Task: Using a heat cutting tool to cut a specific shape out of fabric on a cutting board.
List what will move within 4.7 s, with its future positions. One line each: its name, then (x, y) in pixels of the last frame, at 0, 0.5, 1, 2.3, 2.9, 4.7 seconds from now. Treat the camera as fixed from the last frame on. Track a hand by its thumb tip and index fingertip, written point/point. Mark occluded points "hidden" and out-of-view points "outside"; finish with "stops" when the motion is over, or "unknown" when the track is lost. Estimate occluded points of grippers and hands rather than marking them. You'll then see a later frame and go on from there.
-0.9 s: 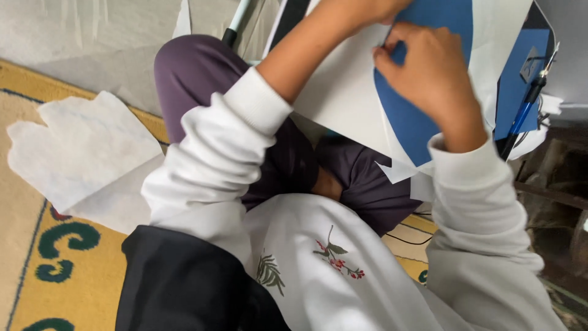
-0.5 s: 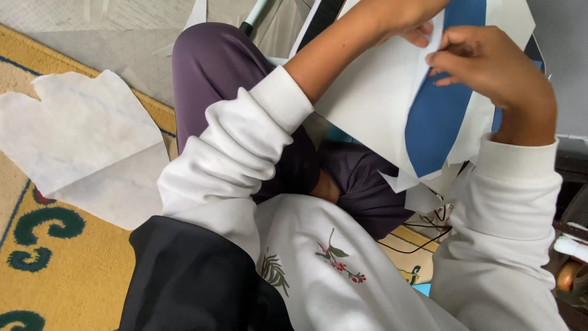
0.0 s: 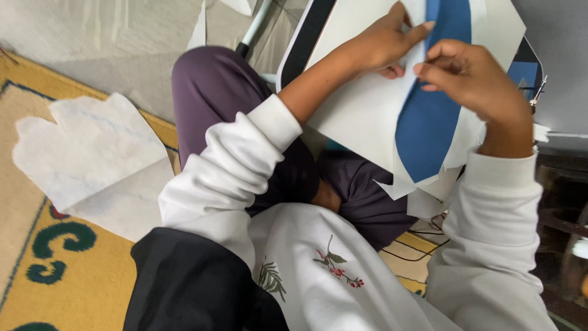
blue petal-shaped template: (434, 97) (453, 70) (514, 87) (495, 86) (530, 102) outside
large white fabric sheet: (446, 69) (480, 60) (470, 73) (510, 32) (489, 53) (469, 64)
left hand: (433, 20)/(409, 31) (392, 20)/(381, 22) outside/(407, 21) (414, 37)/(431, 6) (420, 22)/(416, 21) (401, 71)/(425, 20)
right hand: (415, 68)/(419, 71) (394, 70)/(424, 58) (494, 70)/(495, 67) (429, 76)/(462, 40) (540, 50)/(557, 90) outside

